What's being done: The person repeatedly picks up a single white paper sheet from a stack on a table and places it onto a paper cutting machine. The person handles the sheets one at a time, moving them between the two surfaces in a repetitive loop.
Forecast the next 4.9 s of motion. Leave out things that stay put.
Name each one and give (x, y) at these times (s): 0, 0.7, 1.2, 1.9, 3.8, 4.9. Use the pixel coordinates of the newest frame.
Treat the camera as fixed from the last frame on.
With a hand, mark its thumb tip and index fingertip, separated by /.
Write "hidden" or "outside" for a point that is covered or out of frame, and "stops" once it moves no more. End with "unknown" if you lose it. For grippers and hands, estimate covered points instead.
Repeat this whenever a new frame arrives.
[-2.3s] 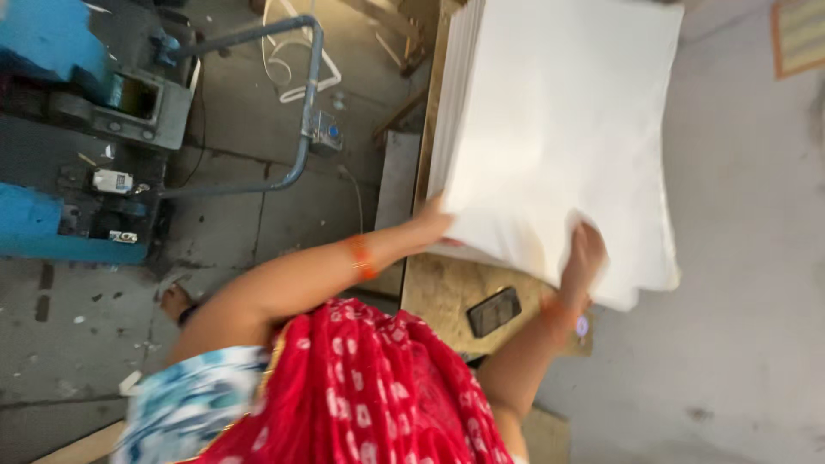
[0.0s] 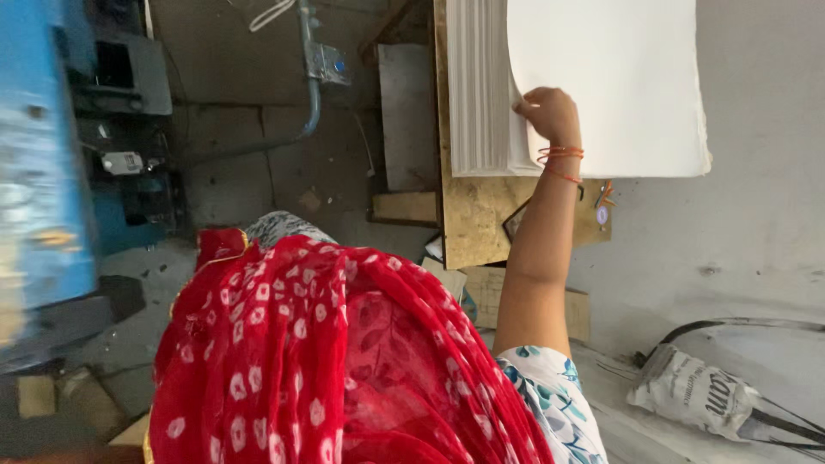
white paper sheet: (606, 64) (643, 101) (641, 64) (377, 3) hidden outside
white paper sheet: hidden hidden hidden (638, 48) (634, 83) (588, 47)
right hand: (517, 107)/(527, 102) (535, 111)/(537, 113) (617, 149)/(613, 141) (509, 140)/(516, 114) (536, 108)/(541, 112) (643, 150)/(638, 143)

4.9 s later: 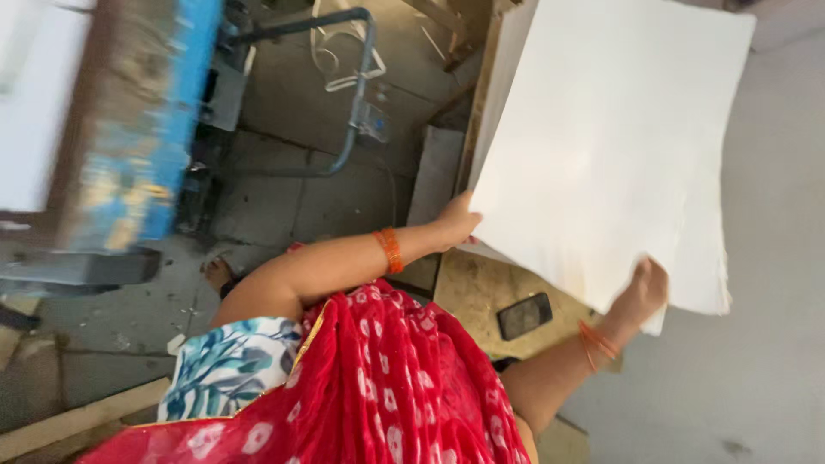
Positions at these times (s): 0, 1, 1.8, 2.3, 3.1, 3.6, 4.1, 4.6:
white paper sheet: (599, 148) outside outside stops
white paper sheet: (703, 219) (703, 219) (626, 152) (647, 187) (640, 195) (543, 162) outside outside
left hand: (478, 219)/(481, 206) (14, 24)/outside outside (250, 144)/(244, 92) (541, 234)/(541, 230) (393, 200)/(409, 184) (132, 12)/outside outside
right hand: (644, 264)/(642, 257) (339, 105)/(350, 83) (508, 187)/(533, 184) (546, 198)/(551, 201) (524, 195)/(541, 196) (585, 332)/(587, 325) (459, 159)/(469, 136) (309, 115)/(319, 88)

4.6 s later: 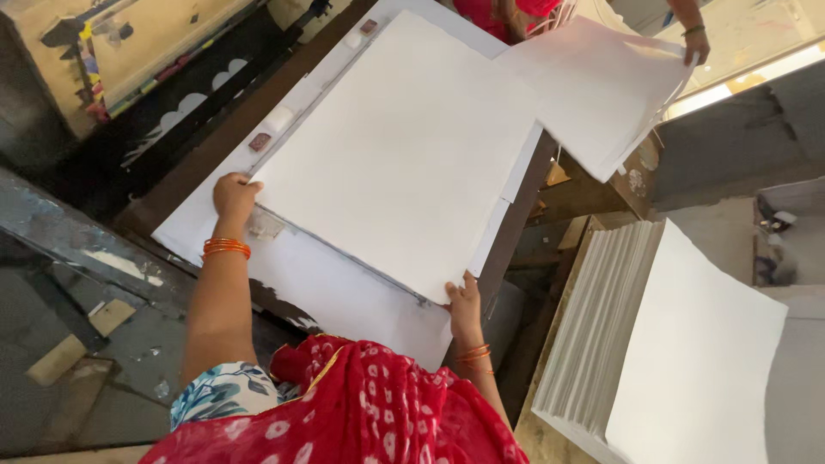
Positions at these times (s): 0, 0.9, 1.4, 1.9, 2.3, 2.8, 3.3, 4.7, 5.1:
white paper sheet: (400, 155) hidden hidden hidden hidden (431, 207) (431, 207) hidden hidden
white paper sheet: (696, 361) (712, 364) (713, 416) (718, 431) (718, 411) (630, 348) (473, 178) hidden hidden
white paper sheet: hidden hidden hidden hidden hidden (753, 420) (753, 420) (717, 409) (725, 424)
right hand: (448, 284)/(457, 266) (606, 384)/(629, 389) (625, 400)/(630, 404) (621, 398)/(628, 405) (630, 390)/(633, 385) outside (512, 299)/(521, 282) (608, 387)/(629, 390) (626, 395)/(644, 398)

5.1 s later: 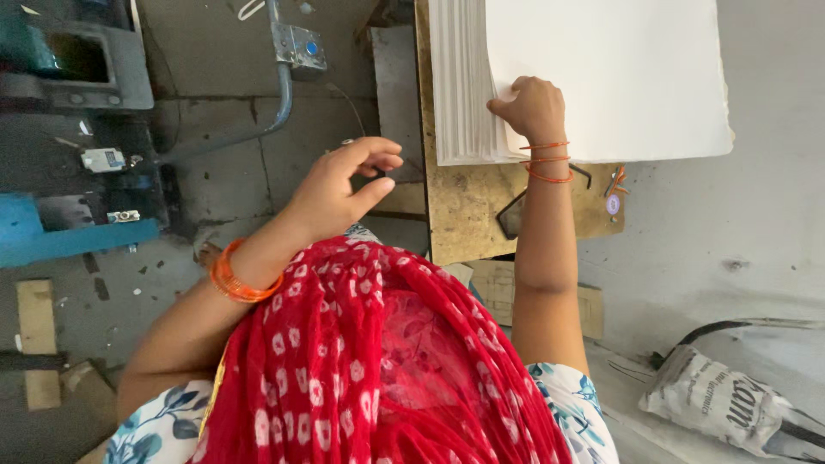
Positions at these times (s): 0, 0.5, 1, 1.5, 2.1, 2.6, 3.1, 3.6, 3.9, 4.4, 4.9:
white paper sheet: (606, 64) (605, 56) (498, 68) outside outside hidden hidden hidden hidden outside outside
white paper sheet: hidden hidden outside outside outside outside (632, 62) (627, 81) (627, 59) (465, 37) outside
left hand: (387, 183)/(394, 150) (515, 145)/(518, 127) (353, 152)/(355, 136) outside outside unknown
right hand: (492, 101)/(515, 90) (500, 101)/(509, 102) (613, 213)/(624, 208) (352, 67)/(353, 29) (167, 38)/(176, 9) (492, 75)/(522, 66) (531, 89)/(537, 89) (520, 99)/(529, 100) (509, 91)/(529, 79) (551, 193)/(554, 179) (303, 44)/(302, 9)

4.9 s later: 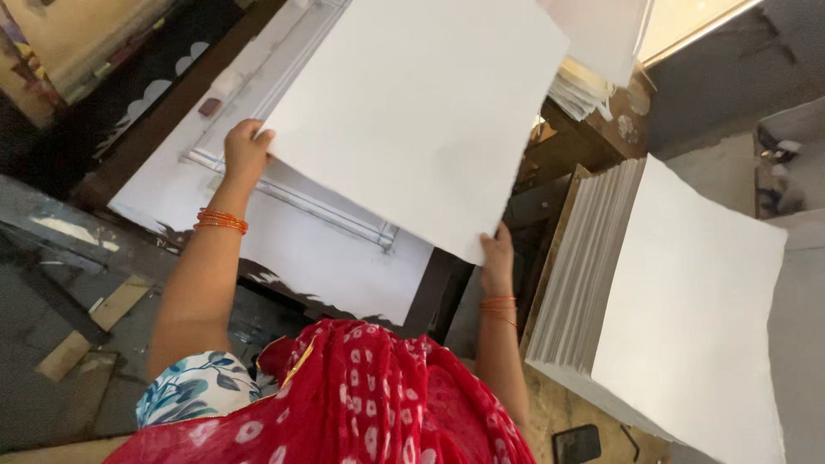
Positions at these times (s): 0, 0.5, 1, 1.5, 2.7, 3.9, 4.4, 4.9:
white paper sheet: (419, 103) (356, 110) hidden hidden (404, 197) hidden hidden hidden
white paper sheet: (690, 316) (690, 316) (720, 297) (721, 354) (664, 322) (352, 105) hidden hidden
white paper sheet: hidden hidden hidden hidden (793, 383) (793, 383) (707, 311) (717, 357)
left hand: (272, 133)/(270, 131) (206, 145)/(194, 144) unknown
right hand: (482, 234)/(489, 217) (436, 230)/(435, 220) (611, 325)/(639, 329) (624, 335)/(635, 339) (702, 445)/(726, 456) (452, 223)/(451, 214) (598, 323)/(624, 327) (626, 325)/(630, 327)

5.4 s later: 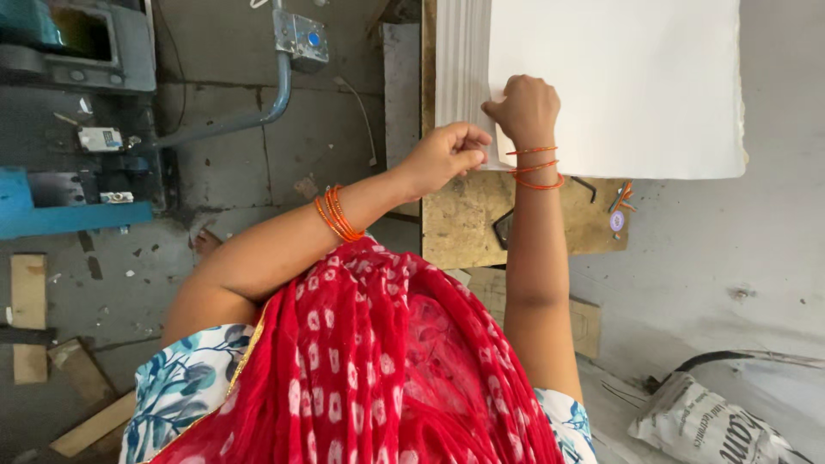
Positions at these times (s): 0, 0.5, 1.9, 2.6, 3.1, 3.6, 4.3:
white paper sheet: (616, 71) (609, 55) outside hidden hidden hidden outside
white paper sheet: hidden hidden (529, 12) (639, 19) (635, 81) (628, 67) (485, 32)
left hand: (479, 151)/(487, 140) (502, 131)/(504, 120) outside unknown
right hand: (492, 104)/(512, 104) (484, 107)/(501, 94) (157, 41)/(163, 10) (519, 95)/(539, 87) (511, 95)/(521, 98) (497, 96)/(510, 98) (561, 202)/(570, 191)

